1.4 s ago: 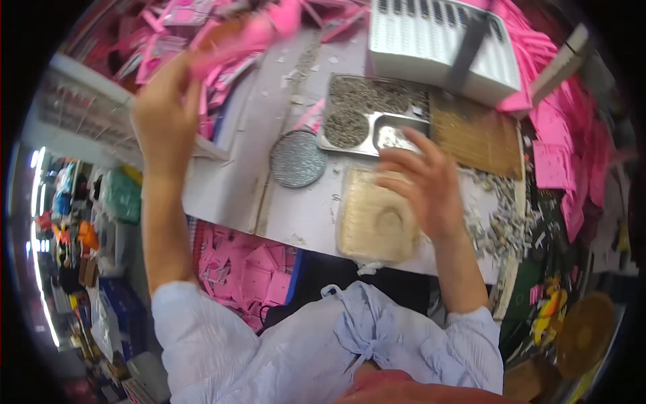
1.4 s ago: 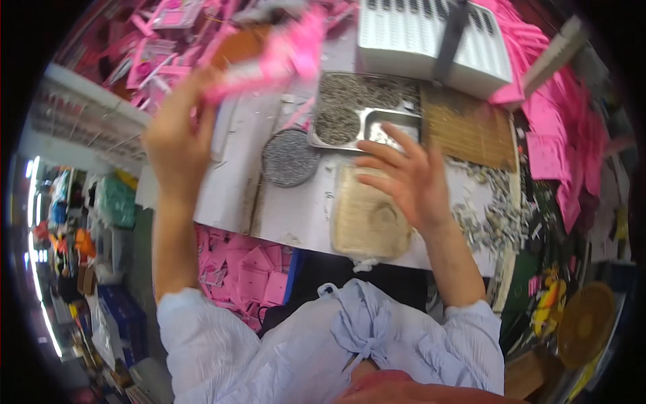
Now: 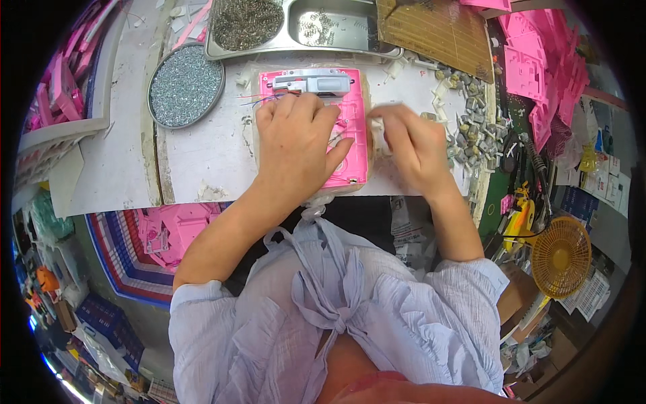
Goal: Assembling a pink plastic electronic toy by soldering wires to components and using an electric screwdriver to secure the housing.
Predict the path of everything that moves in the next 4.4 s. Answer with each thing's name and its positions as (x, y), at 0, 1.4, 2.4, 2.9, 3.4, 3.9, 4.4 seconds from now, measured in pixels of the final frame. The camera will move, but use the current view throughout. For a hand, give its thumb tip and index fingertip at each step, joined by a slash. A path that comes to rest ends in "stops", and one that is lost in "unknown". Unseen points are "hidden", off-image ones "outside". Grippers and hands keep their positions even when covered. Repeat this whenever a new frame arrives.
left hand: (345, 140)/(337, 115) (280, 198)/(278, 186) stops
right hand: (370, 136)/(371, 114) (327, 161)/(327, 146) (333, 111)/(337, 107) (341, 122)/(334, 110) (336, 122)/(331, 110) (345, 127)/(333, 116) (348, 126)/(342, 116)

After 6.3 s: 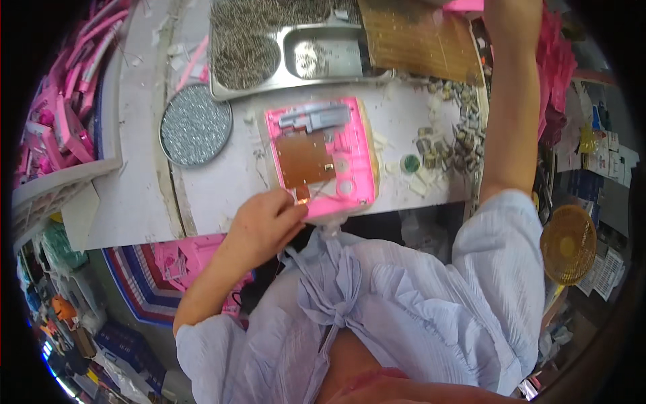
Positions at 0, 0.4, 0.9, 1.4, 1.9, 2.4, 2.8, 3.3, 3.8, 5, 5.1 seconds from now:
white plastic slider with pin: hidden hidden hidden (398, 112) (414, 172) (376, 209) (397, 181) (357, 165) stops
left hand: (297, 227)/(302, 212) (298, 223)/(303, 208) (298, 229)/(301, 208) (327, 67)/(325, 61) (346, 153)/(351, 141) (345, 192)/(346, 191) (347, 153)/(342, 143) (324, 161)/(327, 154) (330, 172)/(335, 162) (324, 186)/(333, 176) (327, 185)/(338, 175)

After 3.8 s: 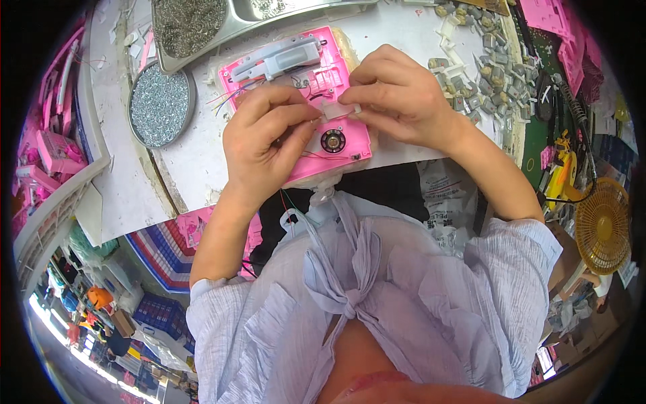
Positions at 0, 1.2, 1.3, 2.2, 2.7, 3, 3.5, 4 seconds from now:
small gray plastic latch: hidden (479, 61) (475, 54) (442, 121) (447, 104) (465, 92) (430, 102) (389, 129)
left hand: (311, 124)/(312, 112) (309, 141)/(316, 129) (312, 140)/(320, 127) (418, 60)/(411, 53) outside outside (424, 40)/(419, 28) (358, 165)/(353, 147)
right hand: (359, 116)/(346, 98) (484, 63)/(486, 52) (479, 59)/(483, 50) (456, 132)/(449, 102) (461, 119)/(453, 84) (472, 107)/(473, 67) (438, 111)/(431, 87) (403, 146)/(385, 96)

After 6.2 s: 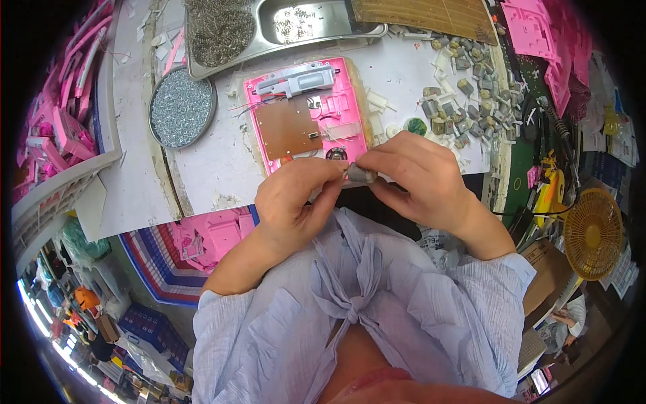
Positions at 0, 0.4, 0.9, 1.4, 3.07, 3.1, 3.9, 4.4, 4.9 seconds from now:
small gray plastic latch: (360, 175) (350, 174) (360, 153) (340, 105) (322, 103) (323, 103) (333, 103) (340, 103) (340, 103)
black soldering iron: (559, 135) (559, 135) (559, 135) (559, 135) (559, 135) (559, 135) (559, 135) (559, 135) (570, 155)
left hand: (335, 179)/(338, 169) (337, 180)/(337, 168) (284, 129)/(277, 117) (281, 140)/(276, 132) (270, 132)/(261, 114) (277, 129)/(269, 111) (310, 128)/(307, 118) (322, 100)/(323, 93) (326, 105)/(326, 101)
right hand: (371, 184)/(363, 162) (368, 185)/(362, 169) (374, 165)/(367, 144) (350, 112)/(347, 92) (327, 103)/(327, 95) (328, 104)/(329, 95) (258, 89)/(253, 75) (555, 141)/(553, 134) (583, 177)/(576, 161)

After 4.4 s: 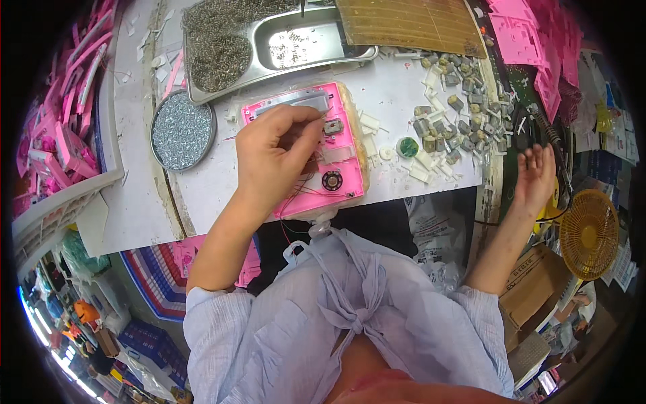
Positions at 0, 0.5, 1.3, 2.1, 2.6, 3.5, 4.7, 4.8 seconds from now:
black soldering iron: (557, 154) (561, 160) (367, 106) (364, 107) (414, 177) (401, 182) stops
left hand: (316, 125)/(316, 118) (319, 130)/(319, 126) (324, 137)/(321, 131) (316, 130)/(317, 130) (324, 137)/(320, 131) stops
right hand: (545, 146)/(543, 139) (575, 178)/(568, 163) (336, 126)/(337, 75) (336, 128)/(337, 81) (393, 181)/(405, 162) (380, 182)/(387, 170) (382, 186)/(387, 178) (382, 186)/(388, 177)

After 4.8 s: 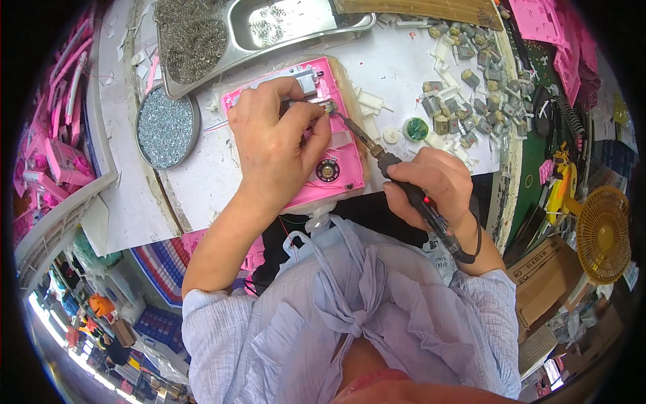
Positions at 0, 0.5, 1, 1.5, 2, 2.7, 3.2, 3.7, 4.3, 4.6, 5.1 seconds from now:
black soldering iron: (407, 185) (418, 178) (413, 171) (402, 168) (410, 173) (419, 166) (419, 167) (420, 160) (317, 78) (313, 79) (316, 102)
left hand: (318, 121)/(315, 112) (319, 121)/(315, 114) (319, 114)/(316, 107) (320, 113)/(316, 109) (321, 114)/(318, 108) (320, 114)/(319, 106) (319, 118)/(318, 100) (247, 131)/(245, 121) (277, 105)/(278, 103) (282, 105)/(282, 101) (279, 113)/(275, 110)
right hand: (387, 176)/(393, 169) (399, 170)/(409, 159) (388, 164)/(396, 152) (377, 164)/(383, 153) (389, 168)/(397, 155) (396, 161)/(407, 148) (398, 160)/(410, 147) (394, 154)/(409, 134) (285, 94)/(278, 43) (284, 97)/(275, 48) (307, 114)/(287, 75)

